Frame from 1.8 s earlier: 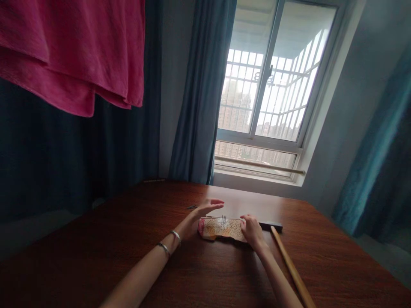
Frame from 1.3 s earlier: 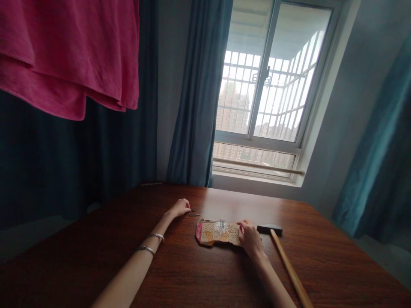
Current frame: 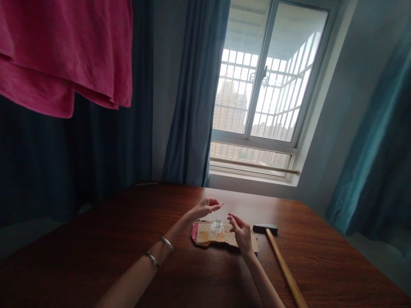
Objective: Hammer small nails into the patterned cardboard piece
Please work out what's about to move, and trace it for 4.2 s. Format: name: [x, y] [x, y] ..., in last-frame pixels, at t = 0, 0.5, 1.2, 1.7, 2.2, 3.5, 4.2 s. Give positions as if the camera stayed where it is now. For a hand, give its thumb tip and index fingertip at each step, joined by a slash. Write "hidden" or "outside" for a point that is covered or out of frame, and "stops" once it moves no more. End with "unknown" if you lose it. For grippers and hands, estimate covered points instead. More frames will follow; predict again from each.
wooden-handled hammer: [279, 256] [279, 256] [279, 256] [279, 256] [279, 256] [279, 257] [239, 245]
small metal nail: [222, 205] [231, 215] [223, 221] [222, 223] [222, 224] stops
left hand: [221, 207]/[220, 209] [228, 215]/[228, 217] [217, 227]/[223, 220] [220, 225]/[222, 220] [224, 223]/[223, 222] [222, 224]/[223, 224] [222, 224]/[221, 225]
right hand: [232, 218]/[229, 214] [232, 217]/[230, 215] [225, 220]/[222, 221] [223, 222]/[220, 222] [224, 225]/[221, 227] [286, 280]/[286, 276] [250, 270]/[244, 259]

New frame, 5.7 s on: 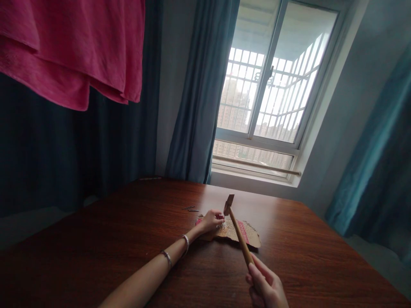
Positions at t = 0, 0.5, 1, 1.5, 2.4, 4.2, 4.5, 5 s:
wooden-handled hammer: [241, 240] [245, 241] [245, 240] [244, 241] [250, 240] [282, 254] [288, 245] [288, 245]
left hand: [224, 221]/[223, 221] [224, 221]/[224, 219] [224, 220]/[222, 221] [224, 220]/[222, 221] [224, 221]/[222, 221] [214, 211]/[214, 211] [187, 206]/[189, 206] [185, 209]/[187, 208]
right hand: [251, 263]/[246, 253] [254, 262]/[248, 252] [252, 260]/[247, 250] [251, 260]/[245, 250] [258, 262]/[253, 252] [290, 283]/[291, 273] [262, 240]/[261, 233] [237, 217]/[236, 217]

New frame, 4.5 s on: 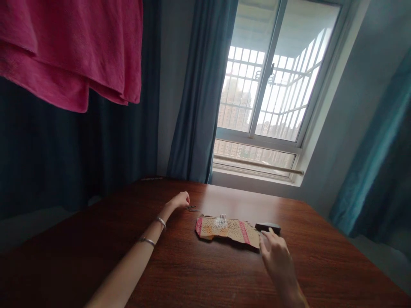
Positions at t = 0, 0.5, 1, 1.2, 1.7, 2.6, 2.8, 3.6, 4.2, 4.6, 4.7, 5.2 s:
wooden-handled hammer: [273, 234] [273, 234] [273, 234] [273, 234] [273, 234] [273, 234] [273, 234] [273, 234] [280, 256] [259, 238] [244, 236] [234, 238]
small metal nail: [193, 207] [191, 206] [197, 202] [214, 195] [233, 208] [228, 218] [226, 218] [227, 220] stops
left hand: [188, 205]/[190, 205] [185, 208]/[188, 208] [195, 202]/[195, 204] [213, 198]/[213, 199] [234, 209]/[233, 211] [226, 209]/[225, 205] [228, 214]/[227, 208] [228, 219]/[228, 218] stops
right hand: [263, 240]/[261, 233] [238, 216]/[237, 217] [240, 215]/[237, 213] [236, 213]/[232, 210] [236, 210]/[233, 207] [228, 216]/[226, 215] [228, 217]/[225, 217] unknown

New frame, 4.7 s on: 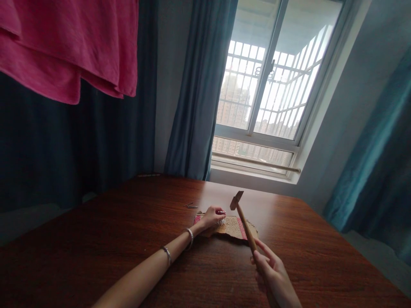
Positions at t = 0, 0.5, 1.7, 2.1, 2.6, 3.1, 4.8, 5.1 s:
wooden-handled hammer: [249, 234] [240, 234] [243, 233] [274, 242] [284, 252] stops
left hand: [226, 216]/[226, 216] [226, 216]/[226, 216] [225, 216]/[226, 217] [225, 217]/[226, 217] [225, 217]/[227, 217] [225, 217]/[226, 216] [186, 206]/[187, 204] [185, 206]/[186, 206]
right hand: [255, 249]/[252, 239] [246, 250]/[243, 240] [249, 251]/[246, 240] [280, 262]/[281, 255] [292, 270]/[293, 260] [292, 271]/[292, 265] [246, 219]/[244, 219] [246, 219]/[244, 220]

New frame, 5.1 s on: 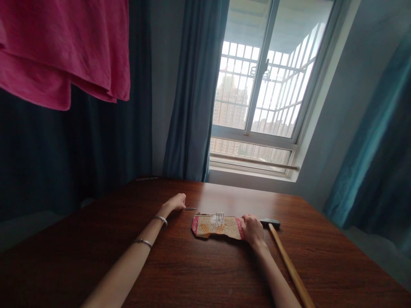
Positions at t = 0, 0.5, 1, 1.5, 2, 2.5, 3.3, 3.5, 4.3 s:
wooden-handled hammer: [283, 252] [283, 252] [283, 252] [283, 252] [283, 252] [283, 252] [283, 252] [283, 252] [276, 238]
small metal nail: [187, 207] [223, 199] [233, 209] [230, 211] [226, 216] stops
left hand: [183, 209]/[184, 208] [222, 203]/[221, 204] [233, 213]/[232, 214] [218, 205]/[221, 200] [224, 214]/[223, 203] [224, 216]/[224, 205] [226, 215]/[227, 215] stops
right hand: [244, 220]/[242, 220] [234, 212]/[230, 209] [234, 212]/[231, 210] [230, 212]/[227, 213] [227, 216]/[224, 216] [226, 217]/[224, 217] [232, 218]/[229, 215] [268, 230]/[266, 225] [283, 261]/[282, 264]

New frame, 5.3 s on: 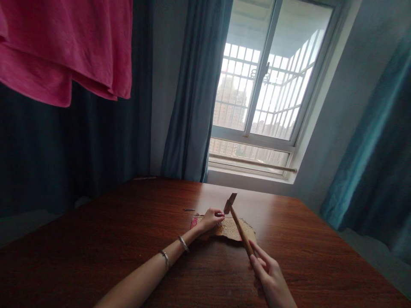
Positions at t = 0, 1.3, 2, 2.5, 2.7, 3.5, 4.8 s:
wooden-handled hammer: [243, 236] [242, 237] [243, 236] [242, 237] [247, 235] [280, 248] [277, 247]
left hand: [225, 217]/[225, 218] [225, 218]/[225, 219] [224, 218]/[224, 219] [225, 219]/[225, 219] [224, 219]/[224, 219] [224, 219]/[225, 218] [195, 201]/[194, 202]
right hand: [251, 254]/[249, 241] [250, 255]/[247, 242] [251, 255]/[249, 242] [250, 256]/[249, 244] [257, 256]/[255, 246] [289, 269]/[288, 261] [283, 261]/[281, 252]

